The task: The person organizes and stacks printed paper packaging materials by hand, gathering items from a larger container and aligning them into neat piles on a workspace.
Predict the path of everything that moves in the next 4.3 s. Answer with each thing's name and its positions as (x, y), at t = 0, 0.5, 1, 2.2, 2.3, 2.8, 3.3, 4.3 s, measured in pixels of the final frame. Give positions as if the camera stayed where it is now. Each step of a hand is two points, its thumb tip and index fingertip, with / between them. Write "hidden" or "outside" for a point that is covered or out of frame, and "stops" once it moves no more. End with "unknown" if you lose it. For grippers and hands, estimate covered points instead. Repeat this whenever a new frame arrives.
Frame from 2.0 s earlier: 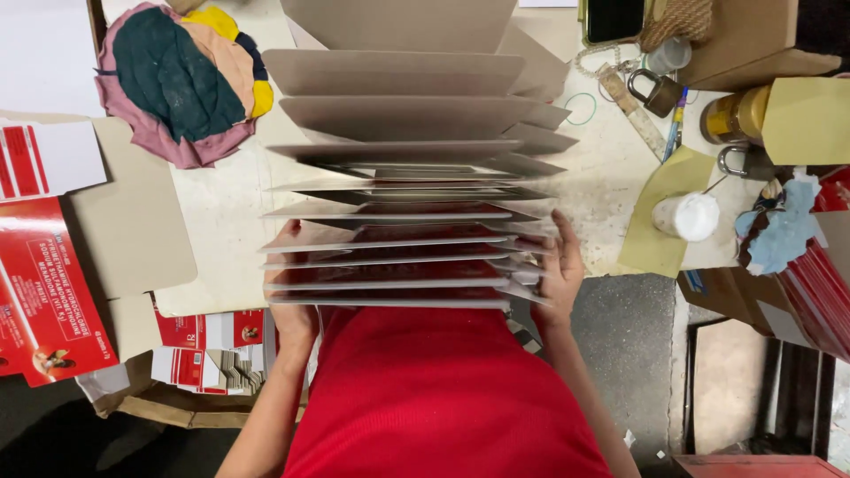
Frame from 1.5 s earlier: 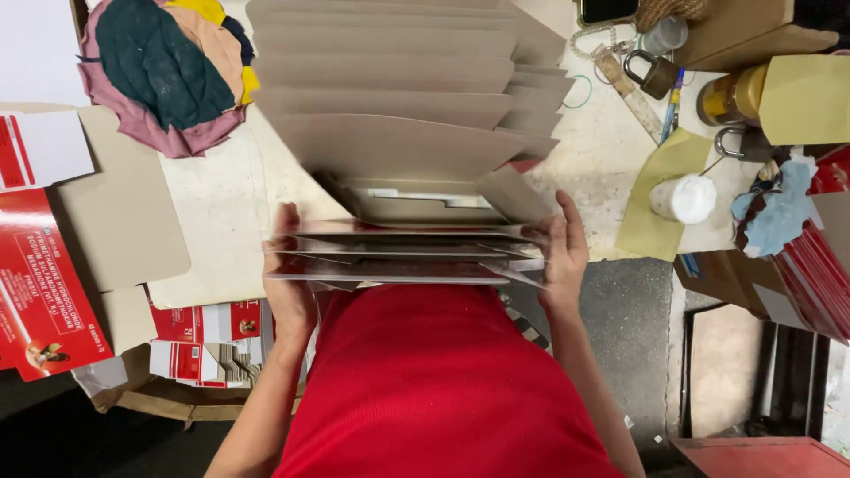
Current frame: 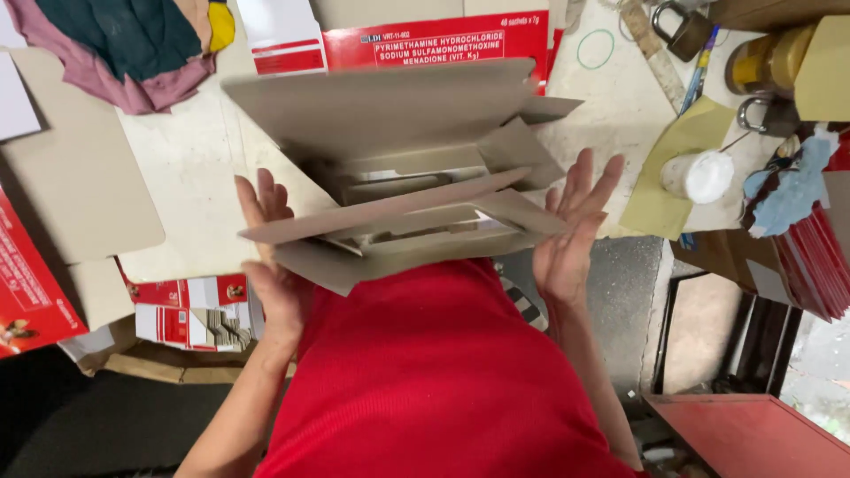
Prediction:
stack of flattened red printed cartons: (405, 173) (391, 73) (389, 84) (733, 462) outside outside (721, 396) (707, 290)
left hand: (245, 263)/(250, 185) (309, 63)/outside (299, 106)/(255, 23) (646, 426)/(705, 431) (674, 447)/(737, 457) (670, 338)/(710, 350) (666, 239)/(688, 246) (672, 240)/(687, 247)
right hand: (606, 216)/(615, 161) (530, 14)/outside (557, 103)/(657, 32) (636, 403)/(648, 371) (661, 412)/(675, 374) outside (716, 417)/(750, 418) (691, 279)/(722, 260)

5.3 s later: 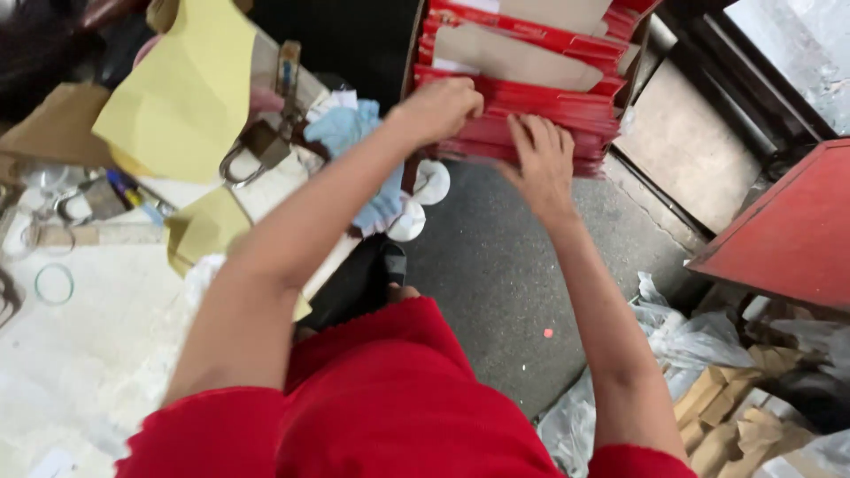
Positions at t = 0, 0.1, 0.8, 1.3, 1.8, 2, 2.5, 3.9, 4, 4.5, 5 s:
stack of flattened red printed cartons: (511, 143) (506, 142) (506, 176) (745, 227) (542, 120) (537, 117) (522, 139) (511, 153) (508, 156) (522, 155) (347, 226)
left hand: (459, 113)/(473, 114) (466, 105)/(473, 107) (457, 104)/(464, 108) (450, 114)/(473, 124) (463, 94)/(466, 96) (440, 105)/(446, 73) (443, 127)/(453, 105) (403, 154)/(428, 137) (409, 151)/(432, 138) (452, 146)/(467, 117) outside
right hand: (498, 166)/(516, 116) (484, 175)/(502, 119) (497, 185)/(479, 157) (718, 268)/(755, 247) (544, 171)/(554, 151) (535, 165)/(543, 147) (505, 160)/(506, 138) (571, 163)/(624, 134) (565, 176)/(615, 149) (567, 182)/(600, 167) (409, 308)/(401, 298)

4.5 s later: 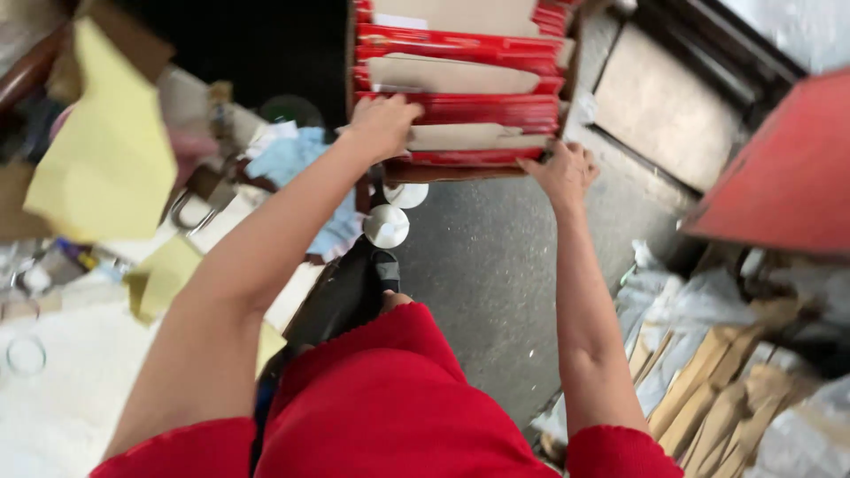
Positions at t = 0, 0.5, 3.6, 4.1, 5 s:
stack of flattened red printed cartons: (471, 142) (2, 417) stops
left hand: (406, 143)/(415, 115) outside unknown
right hand: (521, 165)/(548, 147) (390, 303)/(381, 296) outside outside (75, 403)/(96, 359)

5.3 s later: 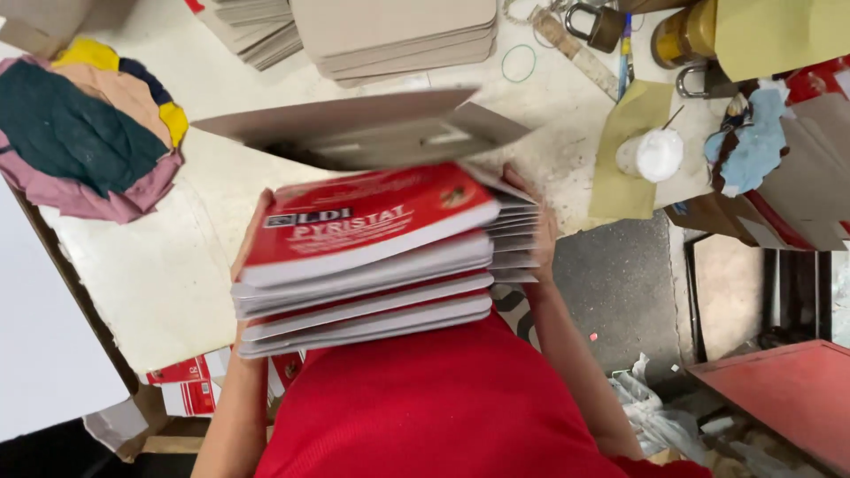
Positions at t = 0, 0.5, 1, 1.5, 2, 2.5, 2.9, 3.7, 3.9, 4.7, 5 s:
stack of flattened red printed cartons: (379, 239) (379, 223) (378, 206) (385, 216) (394, 228) (398, 229) (389, 235) (388, 235) (390, 233) (388, 244) (382, 244)
left hand: (262, 241)/(268, 203) (274, 237)/(269, 183) (269, 206)/(258, 151) (266, 243)/(260, 201) (278, 264)/(273, 220) (300, 317)/(274, 276) (303, 300)/(293, 256) (309, 292)/(280, 237) (303, 287)/(259, 233) (294, 297)/(269, 247) (275, 318)/(241, 254)
right hand: (536, 196)/(511, 173) (537, 186)/(508, 166) (544, 152)/(518, 112) (548, 198)/(520, 173) (549, 217)/(523, 196) (559, 231)/(530, 207) (541, 233)/(513, 223) (512, 194)/(514, 175) (518, 198)/(514, 180) (521, 219)/(515, 215) (529, 218)/(515, 219)

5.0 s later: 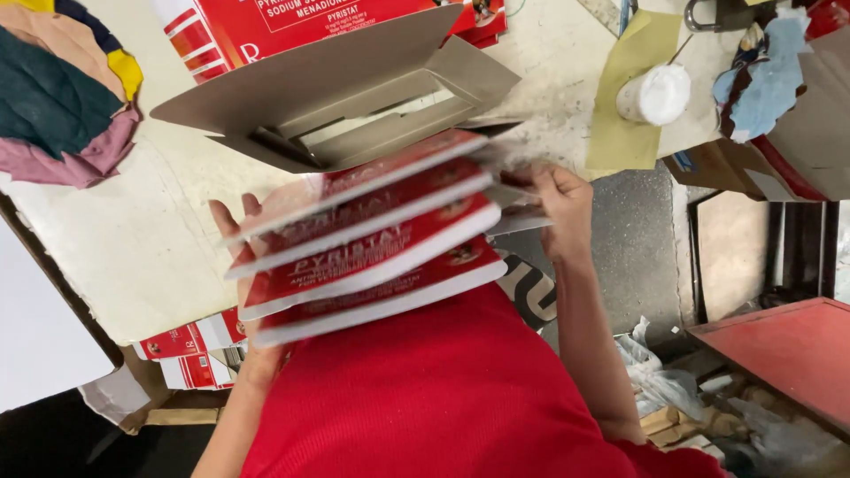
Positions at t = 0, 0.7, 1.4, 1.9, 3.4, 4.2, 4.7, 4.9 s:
stack of flattened red printed cartons: (372, 199) (349, 43) outside (398, 128) (587, 205) (847, 354) outside outside
left hand: (253, 277)/(217, 209) (274, 105)/(162, 46) (226, 11)/outside (302, 218)/(227, 113) (535, 220)/(538, 200) (834, 332)/(835, 317) (814, 228)/outside outside
right hand: (535, 170)/(519, 172) outside outside (522, 66)/outside outside (776, 370)/(764, 335) outside outside

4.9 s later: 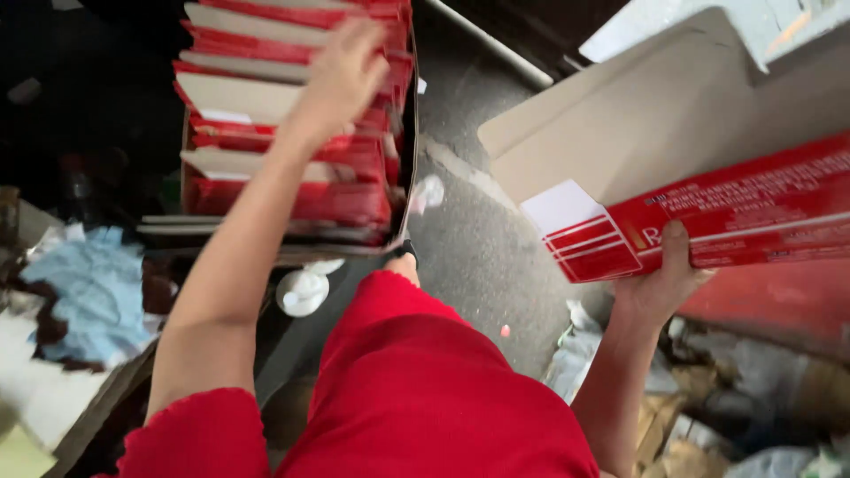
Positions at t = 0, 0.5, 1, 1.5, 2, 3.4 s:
stack of flattened red printed cartons: (691, 166) (566, 35) (299, 32) (302, 92) (334, 81) (388, 146)
left hand: (384, 66)/(383, 32) (367, 41)/(348, 49) (341, 141)/(339, 141) (354, 148)/(349, 137) (332, 120)/(334, 86) (264, 136)/(249, 104)
right hand: (674, 225)/(707, 205) (544, 109)/(596, 71) (347, 65)/outside (330, 102)/(311, 73) (361, 111)/(361, 61) (394, 179)/(389, 141)

